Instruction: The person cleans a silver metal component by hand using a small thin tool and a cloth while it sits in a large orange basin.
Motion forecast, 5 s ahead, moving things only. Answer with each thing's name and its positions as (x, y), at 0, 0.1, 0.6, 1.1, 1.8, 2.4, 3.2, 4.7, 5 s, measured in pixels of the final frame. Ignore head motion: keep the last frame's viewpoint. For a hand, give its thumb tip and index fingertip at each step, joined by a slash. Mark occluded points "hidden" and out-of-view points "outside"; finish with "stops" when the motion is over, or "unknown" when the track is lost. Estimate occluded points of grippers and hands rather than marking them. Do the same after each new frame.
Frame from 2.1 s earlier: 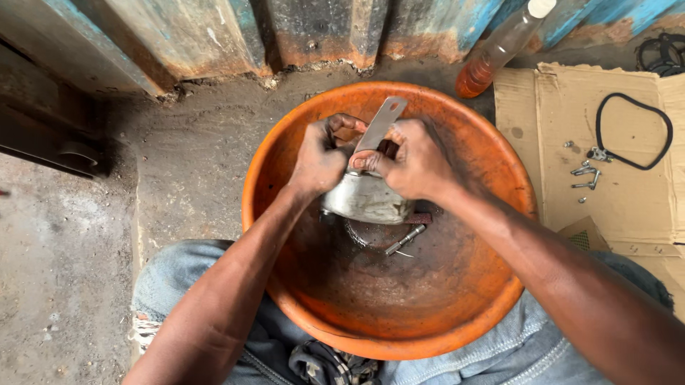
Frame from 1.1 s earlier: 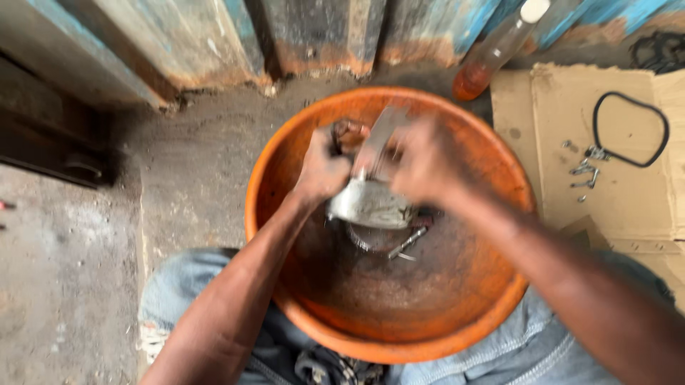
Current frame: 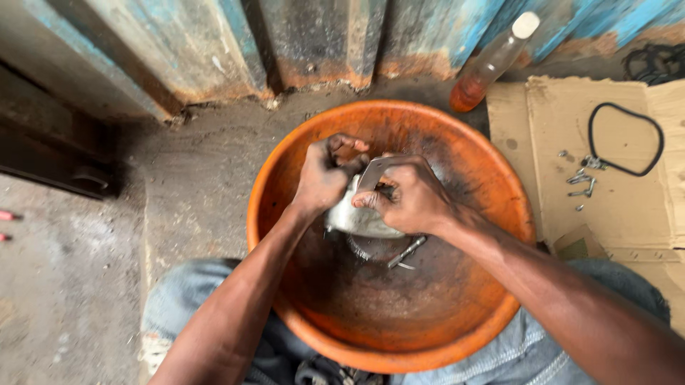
silver metal engine cover: (359, 212) (371, 205) (370, 202) (365, 205) (376, 195) (352, 193) (368, 192) stops
flat metal scraper blade: (371, 175) (404, 119) (400, 131) (384, 143) (417, 130) (408, 128) (437, 121) (372, 193) (383, 180)
left hand: (363, 159)/(366, 148) (367, 163)/(364, 150) (359, 160)/(359, 151) (357, 161)/(360, 150) (339, 143)/(334, 156) (380, 182)/(383, 187) (345, 164)/(354, 136) (373, 169)/(387, 148) (373, 165)/(386, 143)
right hand: (360, 182)/(364, 182) (372, 160)/(374, 161) (379, 155)/(380, 158) (373, 159)/(373, 165) (392, 152)/(396, 149) (385, 156)/(382, 156) (416, 145)/(416, 146) (378, 208)/(373, 211) (377, 204)/(378, 203)

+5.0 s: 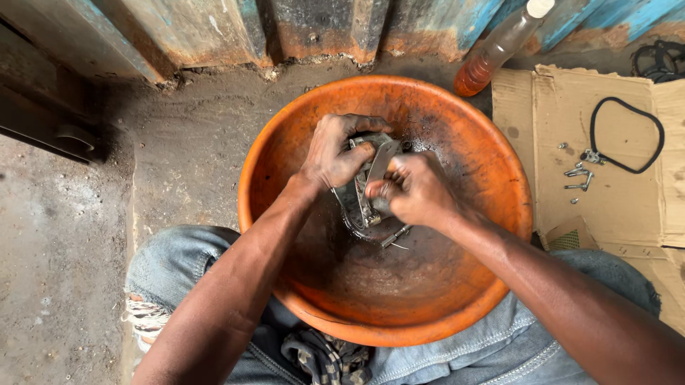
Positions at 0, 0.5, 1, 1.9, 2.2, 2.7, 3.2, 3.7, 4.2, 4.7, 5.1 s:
silver metal engine cover: (364, 180) (366, 179) (365, 181) (361, 177) (359, 178) (363, 169) (363, 173) (363, 170) (362, 166) stops
flat metal scraper blade: (380, 166) (383, 168) (379, 167) (371, 159) (371, 164) (400, 146) (392, 170) (409, 140) (406, 143) (408, 146) (408, 140)
left hand: (371, 150)/(386, 129) (364, 148)/(379, 125) (360, 147)/(376, 124) (357, 142)/(370, 122) (365, 141)/(374, 124) (354, 145)/(356, 114) (354, 144)/(358, 119) (348, 148)/(347, 120) (344, 143)/(347, 115) (340, 139)/(343, 112) (336, 142)/(342, 115)
right hand: (373, 190)/(375, 189) (376, 189)/(377, 185) (385, 183)/(378, 181) (366, 187)/(369, 183) (373, 193)/(379, 193) (390, 171)/(391, 169) (386, 191)/(390, 192) (396, 167)/(398, 167) (392, 166)/(398, 164) (393, 166)/(395, 163) (391, 169)/(394, 169)

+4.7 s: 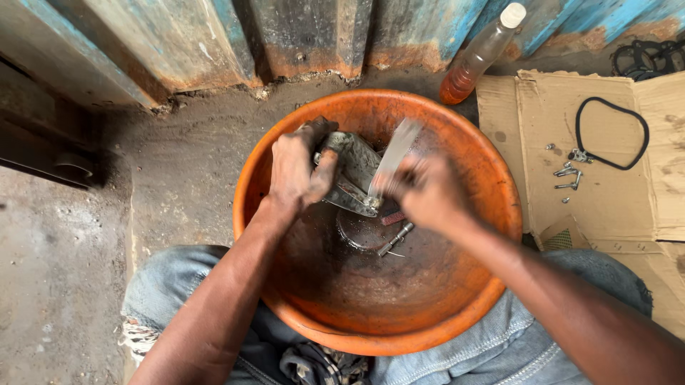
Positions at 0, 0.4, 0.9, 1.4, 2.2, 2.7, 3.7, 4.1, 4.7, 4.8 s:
silver metal engine cover: (350, 174) (348, 174) (348, 175) (347, 180) (336, 197) stops
flat metal scraper blade: (395, 154) (395, 148) (382, 160) (382, 161) hidden hidden hidden (393, 152) (386, 157) (380, 158)
left hand: (329, 150)/(331, 124) (325, 153)/(330, 127) (329, 152)/(332, 125) (329, 154)/(333, 126) (300, 166)/(314, 142) (302, 169)/(317, 143) (307, 167)/(323, 147) (318, 161)/(331, 144) (343, 159)/(340, 143) (342, 161)/(342, 145)
right hand: (381, 174)/(384, 171) (380, 177)/(383, 176) (376, 188)/(378, 184) (377, 191)/(376, 183) (361, 161)/(353, 174) (375, 158)/(372, 175) (393, 192)/(375, 175) (421, 177)/(410, 169) (379, 189)/(375, 184) (378, 190)/(375, 189)

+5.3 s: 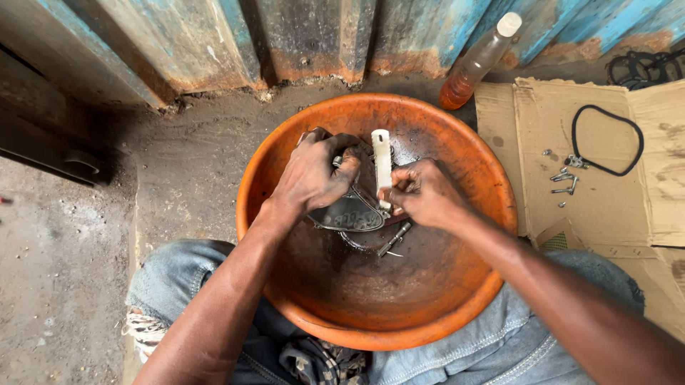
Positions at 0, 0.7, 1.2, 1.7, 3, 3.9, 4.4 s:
silver metal engine cover: (349, 197) (352, 198) (355, 197) (352, 193) (350, 187) (344, 184) (339, 183)
flat metal scraper blade: (382, 165) (382, 164) (381, 167) (391, 154) (387, 155) (388, 219) (394, 212)
left hand: (354, 162)/(354, 139) (358, 163)/(357, 142) (358, 164)/(359, 137) (343, 158)/(345, 134) (335, 158)/(339, 136) (344, 204)/(330, 159) (341, 204)/(330, 158)
right hand: (380, 192)/(394, 188) (381, 194)/(394, 199) (379, 200)/(387, 204) (388, 186)/(389, 191) (383, 183)/(386, 186) (412, 226)/(402, 211) (420, 232)/(408, 208)

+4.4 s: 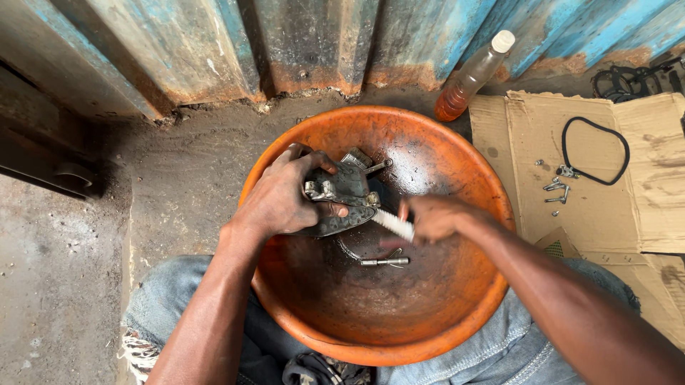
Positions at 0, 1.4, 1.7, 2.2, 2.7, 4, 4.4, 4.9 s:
silver metal engine cover: (340, 197) (349, 197) (350, 194) stops
reddish-brown abrasive strip: (394, 242) (393, 192) (399, 182) (408, 188) (414, 180) (413, 172) (410, 172) (395, 178)
left hand: (343, 218)/(331, 172) (374, 207)/(368, 174) (376, 201)/(368, 172) (372, 193)/(351, 163) (375, 191)/(351, 167) (374, 191)/(355, 164) (372, 198)/(366, 168) (376, 198)/(368, 171)
right hand: (419, 244)/(406, 220) (391, 196)/(387, 181) (388, 189)/(390, 184) (387, 183)/(388, 181) (389, 181)/(388, 185) (380, 171)/(389, 193) (390, 176)/(396, 200) (393, 193)/(410, 209)

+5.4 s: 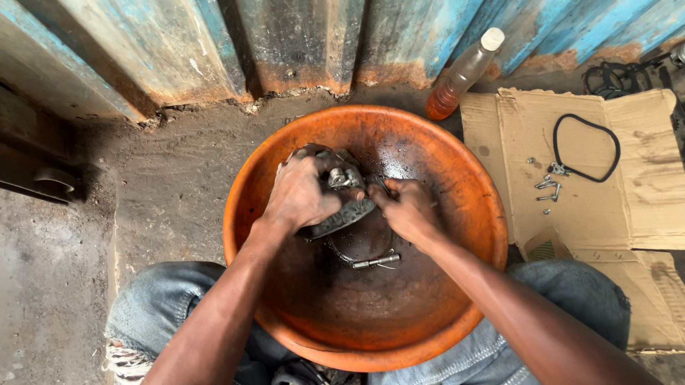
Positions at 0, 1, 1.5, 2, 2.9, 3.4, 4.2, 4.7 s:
reddish-brown abrasive strip: (377, 186) (383, 201) (380, 198) (378, 168) (375, 169) (370, 174) (371, 173) (377, 167)
right hand: (376, 186)/(387, 181) (394, 199)/(389, 182) (384, 193)/(383, 183) (378, 191)/(383, 182) (381, 197)/(383, 189) (375, 195)/(375, 186) (381, 194)/(381, 184) (384, 186)/(384, 177)

